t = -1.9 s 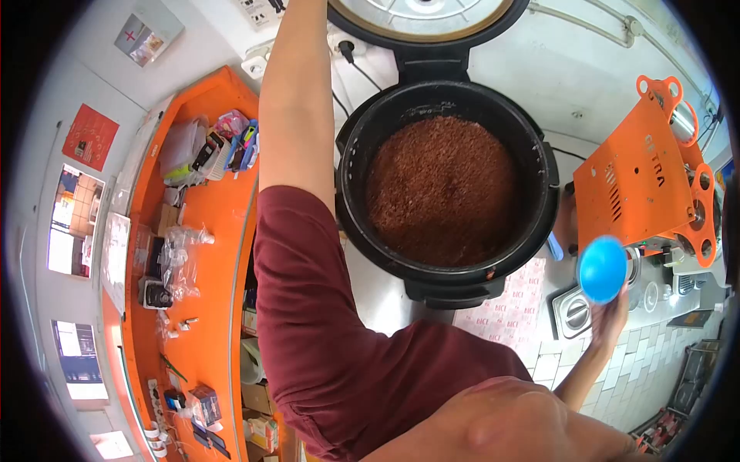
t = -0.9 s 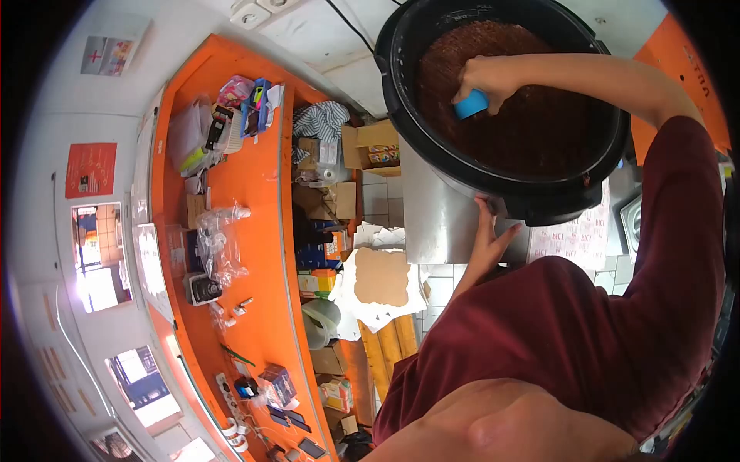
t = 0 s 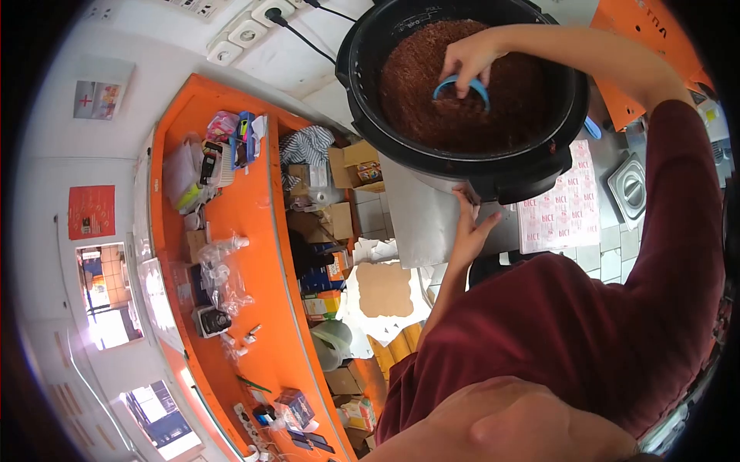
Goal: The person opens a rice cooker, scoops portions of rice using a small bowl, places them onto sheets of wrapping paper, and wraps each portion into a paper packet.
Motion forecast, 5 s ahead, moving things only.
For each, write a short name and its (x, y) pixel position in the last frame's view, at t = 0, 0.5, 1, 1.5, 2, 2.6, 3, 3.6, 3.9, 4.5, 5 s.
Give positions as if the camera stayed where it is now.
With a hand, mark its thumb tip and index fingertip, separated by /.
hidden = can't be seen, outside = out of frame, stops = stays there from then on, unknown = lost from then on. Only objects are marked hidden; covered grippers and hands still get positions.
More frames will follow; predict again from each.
small blue bowl: (461, 95) (462, 121) (498, 125) (504, 123) (499, 132) (523, 27) (623, 177) (561, 192) (560, 187) (560, 198) (606, 154)
pink-printed wrapping paper sheet: (560, 208) (560, 208) (560, 208) (560, 208) (560, 208) (560, 208) (560, 208) (560, 208) (560, 208) (560, 208) (576, 187)
portion of red rice: (461, 103) (480, 116) (500, 133) (508, 131) (506, 141) (530, 22) (626, 173) hidden hidden hidden (567, 197)
left hand: (495, 210)/(458, 176) (502, 211)/(454, 183) (502, 210)/(453, 182) (500, 212)/(452, 183) (502, 212)/(454, 183) (504, 231)/(485, 205) (544, 242)/(549, 213) (562, 235)/(554, 201) (561, 233)/(542, 200) (561, 222)/(535, 194) (553, 225)/(543, 222)
right hand: (470, 99)/(448, 92) (478, 121)/(446, 115) (510, 122)/(475, 123) (514, 117)/(483, 108) (512, 134)/(481, 124) (582, 10)/(524, 9) (662, 176)/(629, 151) (564, 202)/(562, 191) (568, 195)/(569, 181) (569, 213)/(566, 203) (605, 161)/(609, 144)

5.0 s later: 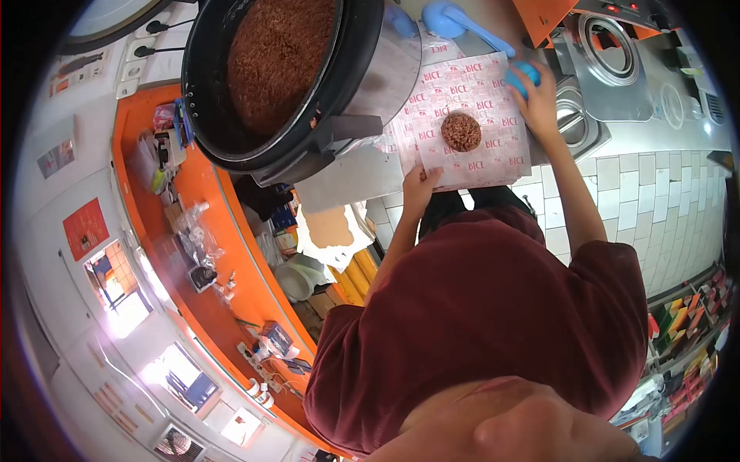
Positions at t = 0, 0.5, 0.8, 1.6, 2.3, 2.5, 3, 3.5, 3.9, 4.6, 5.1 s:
pink-printed wrapping paper sheet: (465, 122) (465, 123) (461, 133) (464, 136) (463, 155) (457, 155) (463, 145) (460, 133) (460, 133) (482, 135) (624, 140)
left hand: (440, 167)/(433, 161) (431, 163)/(433, 173) (425, 169)/(430, 183) (471, 179)/(481, 163) (458, 203)/(462, 198) (434, 157)/(438, 151) (433, 154)/(438, 142) (438, 139)/(436, 126) (443, 143)/(444, 135) (473, 122)/(481, 116) (505, 184)/(504, 163)
right hand: (508, 88)/(512, 67) (504, 174)/(496, 166) (497, 182)/(499, 177) (463, 96)/(460, 86) (474, 169)/(464, 160) (479, 163)/(469, 154) (492, 162)/(486, 148) (489, 133)/(493, 118) (489, 141)/(482, 132) (491, 154)/(491, 120) (618, 126)/(632, 131)

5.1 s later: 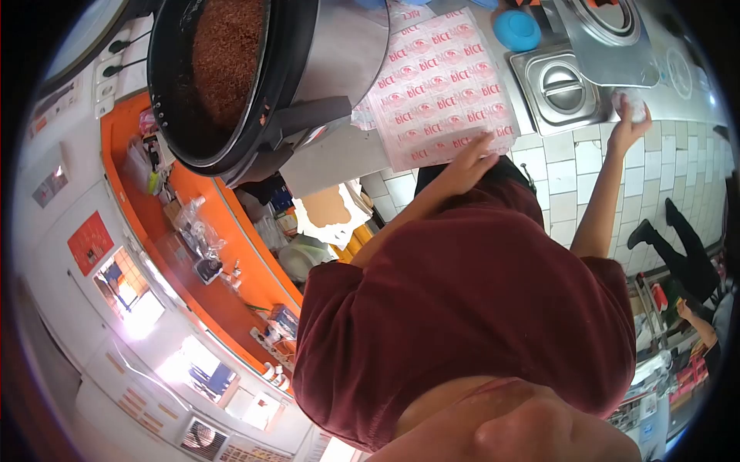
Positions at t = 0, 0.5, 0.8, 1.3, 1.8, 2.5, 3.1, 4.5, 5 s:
small blue bowl: (517, 30) (513, 31) (501, 37) (306, 155) (222, 11) (250, 32) (245, 89) (485, 97) (447, 82)
pink-printed wrapping paper sheet: (628, 107) (616, 98) stops
portion of red rice: hidden hidden hidden hidden hidden hidden (219, 125) (460, 106) hidden
left hand: (495, 156)/(493, 133) (446, 162)/(443, 146) (432, 175)/(425, 147) (290, 211)/(224, 227) (285, 160)/(217, 168) (289, 158)/(218, 168) (290, 155)/(217, 167) (404, 158)/(390, 135) (410, 149)/(389, 131)
right hand: (620, 92)/(637, 98) (505, 40)/(514, 18) (478, 52)/(497, 12) (269, 218)/(271, 109) (218, 25)/(201, 24) (245, 52)/(232, 45) (207, 110)/(212, 101) (522, 97)/(448, 64) (429, 96)/(426, 85)

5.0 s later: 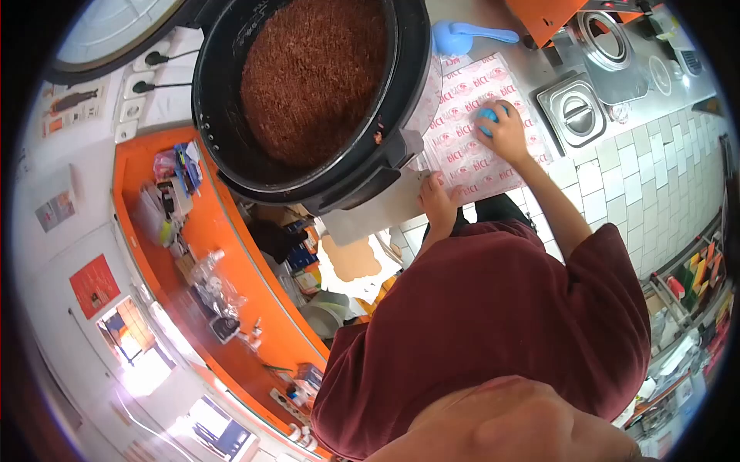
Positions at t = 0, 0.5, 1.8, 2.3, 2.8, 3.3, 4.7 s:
small blue bowl: (489, 120) (476, 148) (529, 77) (506, 159) (471, 135) (473, 146) (530, 69)
left hand: (459, 186)/(440, 170) (458, 184)/(451, 175) (469, 181)/(470, 186) stops
right hand: (478, 134)/(476, 123) (483, 167)/(473, 163) (530, 129)/(531, 108) (505, 179)/(502, 166) (472, 155)/(463, 133) (475, 160)/(463, 145) (522, 172)/(513, 156)

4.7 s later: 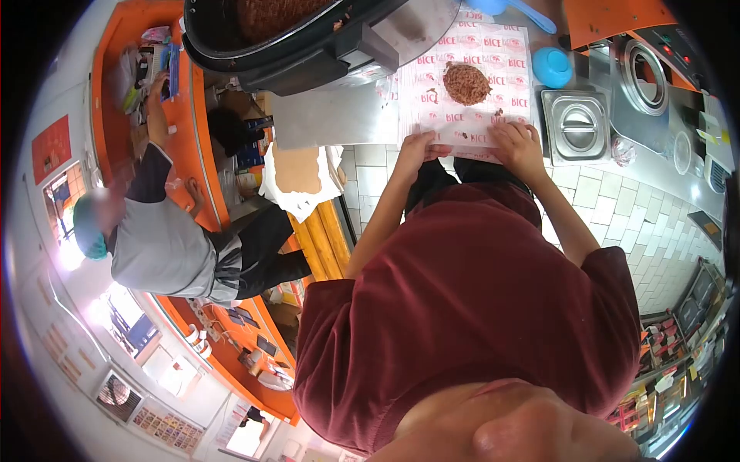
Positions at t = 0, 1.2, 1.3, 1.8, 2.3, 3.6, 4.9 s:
pink-printed wrapping paper sheet: (469, 90) (468, 100) (468, 101) (462, 112) (462, 103) (489, 112) (651, 167)
left hand: (432, 128)/(440, 134) (464, 145)/(478, 125) (465, 144)/(478, 123) (448, 157)/(458, 154) (428, 116)/(437, 104) (493, 97)/(489, 90) (442, 167)/(439, 148)
right hand: (495, 148)/(492, 126) (475, 63)/(480, 54) (479, 81)/(475, 74) (483, 138)/(472, 129) (492, 130)/(488, 117) (505, 110)/(494, 92) (547, 62)/(562, 49)

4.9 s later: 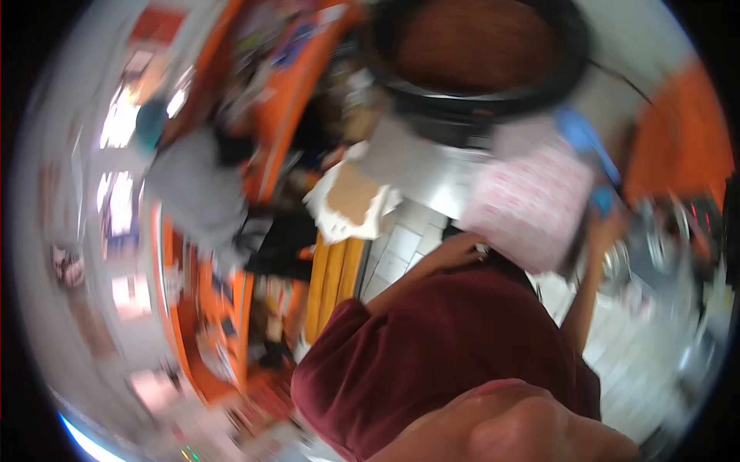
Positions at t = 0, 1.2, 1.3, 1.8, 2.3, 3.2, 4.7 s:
small blue bowl: (602, 201) (454, 55) (447, 17) (482, 1) (485, 43) (466, 86) (464, 83)
left hand: (482, 254)/(486, 238) (358, 120)/(364, 84) (360, 136)/(348, 86) (401, 137)/(370, 79) (409, 142)/(366, 78) (400, 117)/(364, 73) (406, 156)/(406, 128)
right hand: (598, 201)/(613, 194) (409, 58)/(435, 18) (411, 15)/outside (465, 8)/outside (474, 48)/(456, 34) (445, 87)/(436, 76) (444, 76)/(428, 65)

